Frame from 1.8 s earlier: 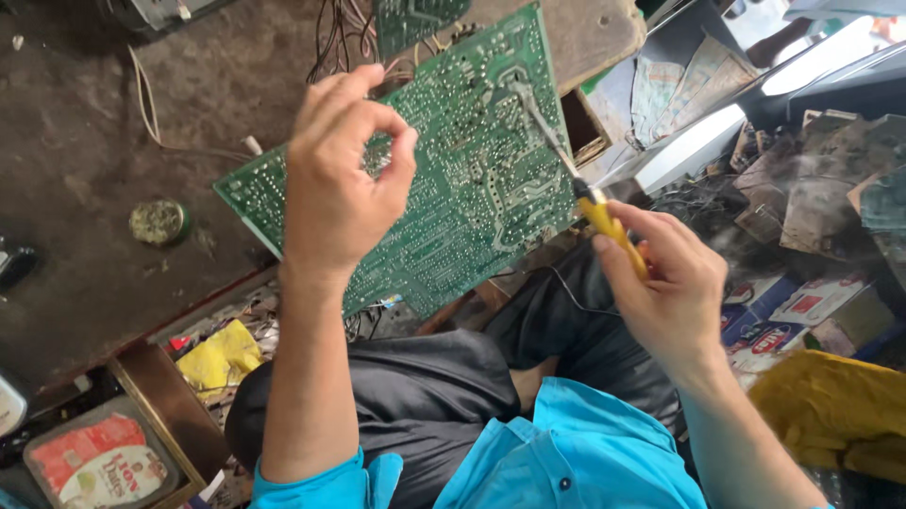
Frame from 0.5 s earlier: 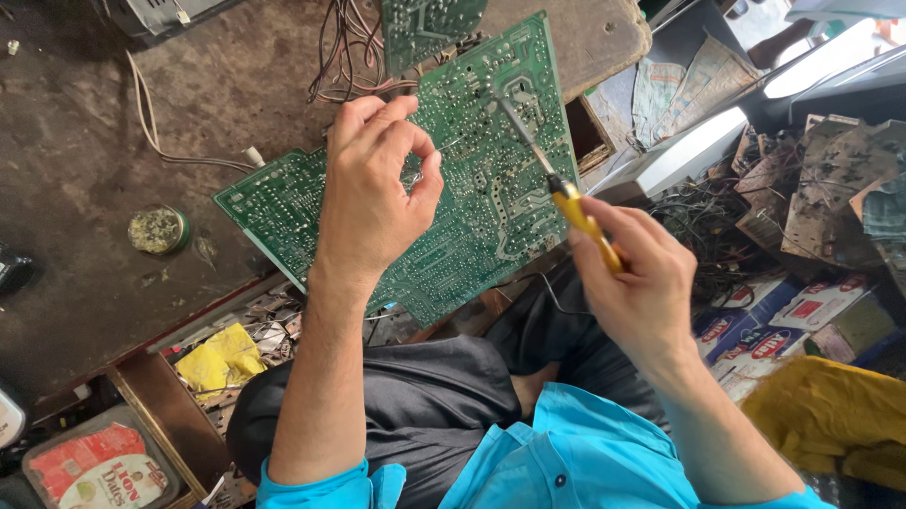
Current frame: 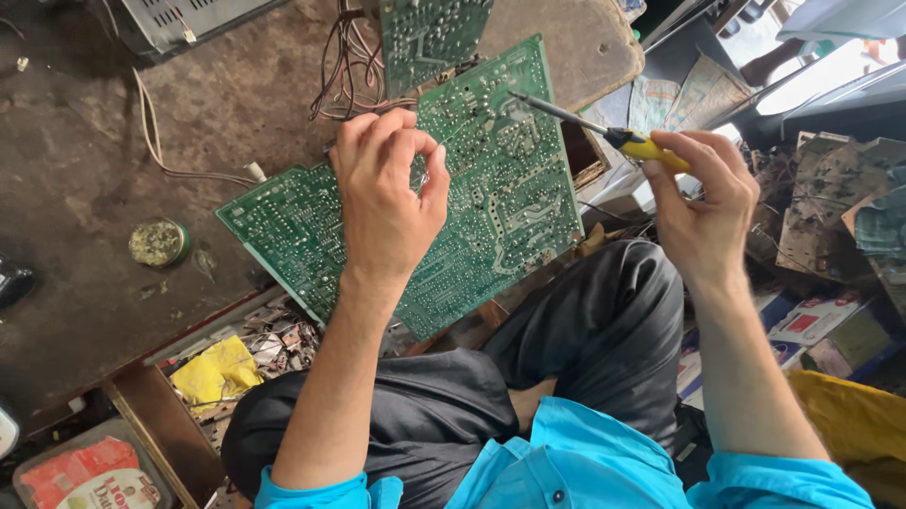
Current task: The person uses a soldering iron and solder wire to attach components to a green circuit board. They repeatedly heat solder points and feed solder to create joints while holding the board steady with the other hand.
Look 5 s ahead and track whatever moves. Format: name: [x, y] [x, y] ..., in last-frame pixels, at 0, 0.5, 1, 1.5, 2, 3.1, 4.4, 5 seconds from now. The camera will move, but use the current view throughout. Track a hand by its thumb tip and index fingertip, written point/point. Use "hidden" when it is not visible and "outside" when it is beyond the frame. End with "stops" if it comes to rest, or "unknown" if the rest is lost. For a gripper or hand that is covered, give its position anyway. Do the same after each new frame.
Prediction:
yellow-handled soldering iron: [614, 137] [589, 148] [581, 147] [584, 146] [610, 158] [569, 166] [592, 166] [692, 194]
left hand: [441, 152]/[428, 151] [438, 153]/[428, 151] [441, 154]/[429, 152] [440, 155]/[427, 153] [441, 153]/[429, 150] [441, 155]/[428, 153] [440, 153]/[428, 152] [584, 110]/[575, 98]
right hand: [646, 162]/[657, 141] [616, 167]/[623, 144] [610, 167]/[615, 143] [617, 163]/[623, 142] [640, 182]/[652, 158] [593, 193]/[604, 172] [614, 199]/[622, 180] [580, 270]/[710, 216]

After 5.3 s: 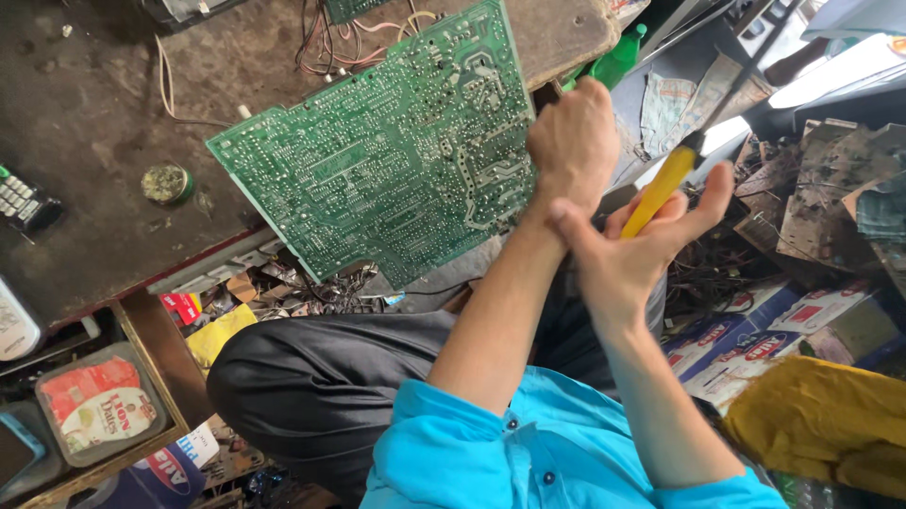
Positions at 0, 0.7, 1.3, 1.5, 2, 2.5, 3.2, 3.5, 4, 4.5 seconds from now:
yellow-handled soldering iron: [692, 141] [537, 157] [537, 150] [536, 149] [537, 152] [535, 153] [535, 155] [538, 154] [543, 151] [557, 135]
left hand: [598, 97]/[589, 99] [429, 82]/[420, 82] [442, 91]/[431, 91] [441, 90]/[430, 93] [443, 92]/[431, 93] [442, 93]/[430, 94] [443, 92]/[431, 92] [443, 92]/[431, 91] [438, 83]/[425, 83] [432, 84]/[420, 85]
right hand: [566, 206]/[718, 177] [555, 194]/[566, 168] [552, 186]/[563, 158] [551, 187]/[562, 159] [552, 190]/[563, 161] [551, 191]/[560, 163] [550, 191]/[559, 164] [552, 192]/[562, 165] [565, 190]/[574, 162] [582, 176]/[584, 145]

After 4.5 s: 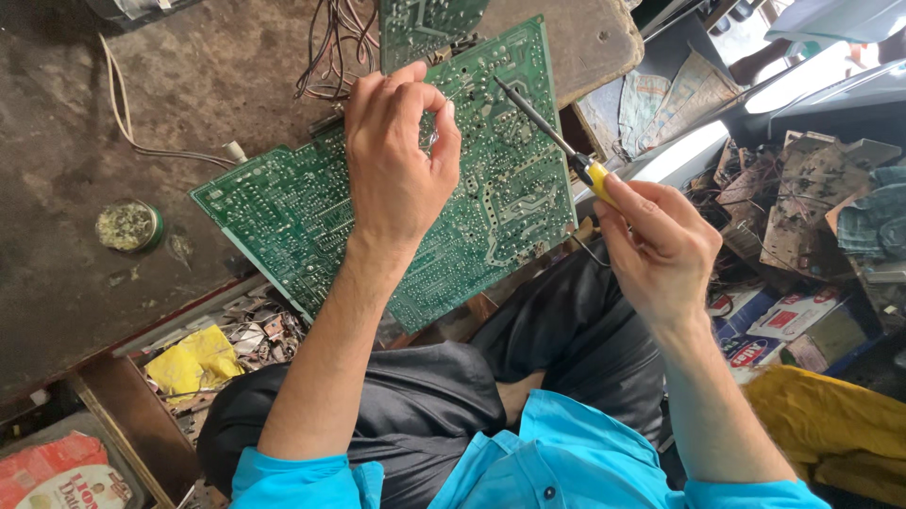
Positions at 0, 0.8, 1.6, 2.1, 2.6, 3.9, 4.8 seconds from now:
yellow-handled soldering iron: [578, 161] [584, 155] [564, 153] [595, 128] [603, 181] [545, 167] [539, 165]
coil of silver solder wire: [429, 136] [428, 136] [430, 140] [418, 141] [527, 280] [432, 132] [437, 132]
left hand: [443, 104]/[432, 105] [443, 105]/[432, 107] [445, 111]/[434, 114] [433, 108]/[421, 109] [535, 265]/[526, 262] [450, 103]/[436, 99] [447, 111]/[440, 107]
right hand: [602, 205]/[609, 174] [603, 199]/[614, 164] [594, 183]/[593, 160] [630, 159]/[635, 132] [571, 253]/[580, 217] [566, 204]/[572, 176] [554, 205]/[566, 174]

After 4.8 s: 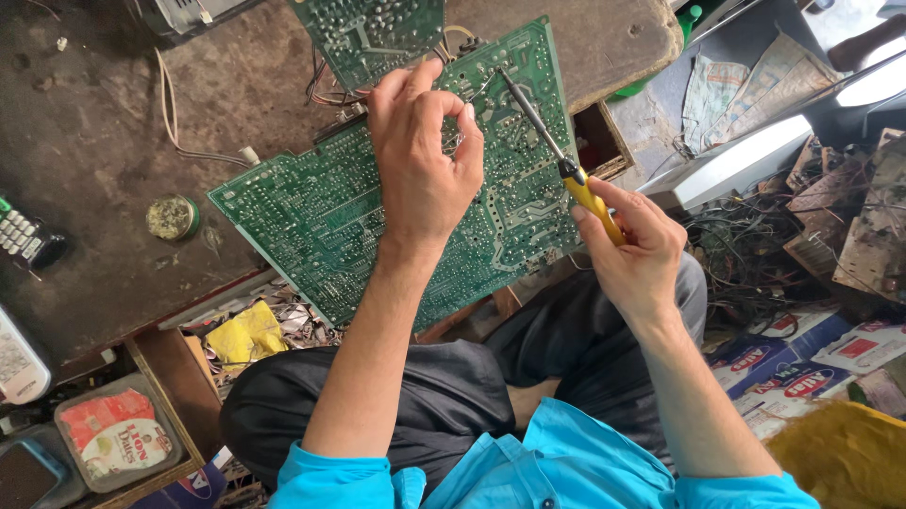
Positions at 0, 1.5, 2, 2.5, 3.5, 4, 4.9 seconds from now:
yellow-handled soldering iron: [566, 167] [564, 168] [574, 159] [585, 160] [580, 156] [581, 157] [586, 173]
coil of silver solder wire: [454, 134] [455, 139] [150, 273] [140, 268] [143, 262] [145, 260] [97, 283]
left hand: [466, 113]/[456, 110] [468, 112]/[454, 109] [152, 228]/[153, 236] [128, 219]/[140, 232] [136, 215]/[134, 225] [141, 211]/[140, 228] [84, 242]/[90, 243]
right hand: [582, 210]/[595, 178] [584, 210]/[595, 181] [593, 202]/[603, 173] [602, 202]/[613, 170] [597, 201]/[609, 168] [597, 201]/[610, 171] [601, 231]/[614, 193]

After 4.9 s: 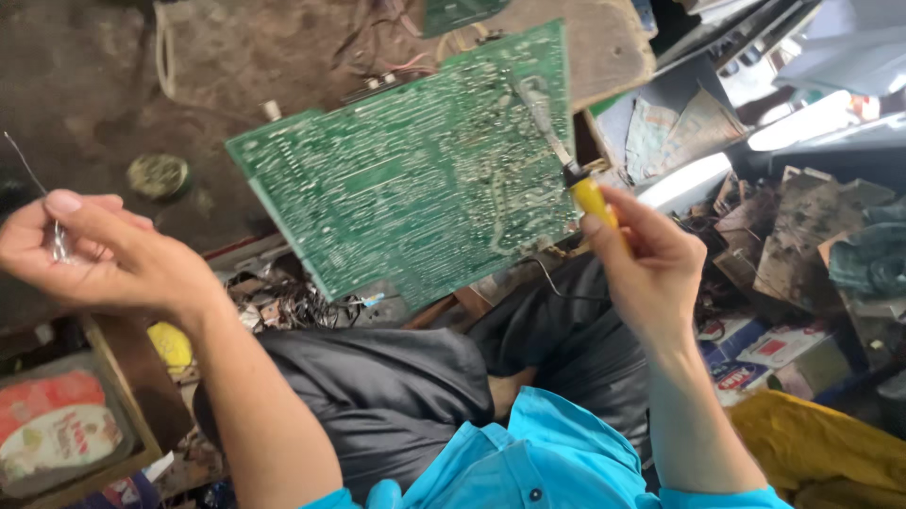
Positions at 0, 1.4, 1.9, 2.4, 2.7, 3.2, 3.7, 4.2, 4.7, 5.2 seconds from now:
yellow-handled soldering iron: [573, 171] [604, 209] [564, 166] [560, 163] [558, 163] [566, 167] [558, 166] [612, 185] [635, 191] [626, 194]
coil of silver solder wire: [58, 240] [42, 265] [94, 224] [86, 227] [84, 227] [81, 230] [80, 230] [86, 227] [426, 232] [446, 140]
left hand: [51, 190]/[53, 195] [8, 208]/[29, 215] [77, 163]/[86, 177] [74, 171]/[80, 183] [74, 173]/[81, 186] [67, 176]/[74, 185] [65, 173]/[74, 187] [67, 169]/[73, 183] [441, 200]/[434, 197] [465, 117]/[453, 115]
right hand: [585, 223]/[596, 191] [614, 254]/[625, 221] [579, 206]/[589, 178] [576, 203]/[585, 175] [575, 202]/[584, 176] [581, 205]/[591, 180] [573, 204]/[583, 178] [621, 227]/[633, 201] [637, 235]/[658, 207] [651, 225]/[664, 198]

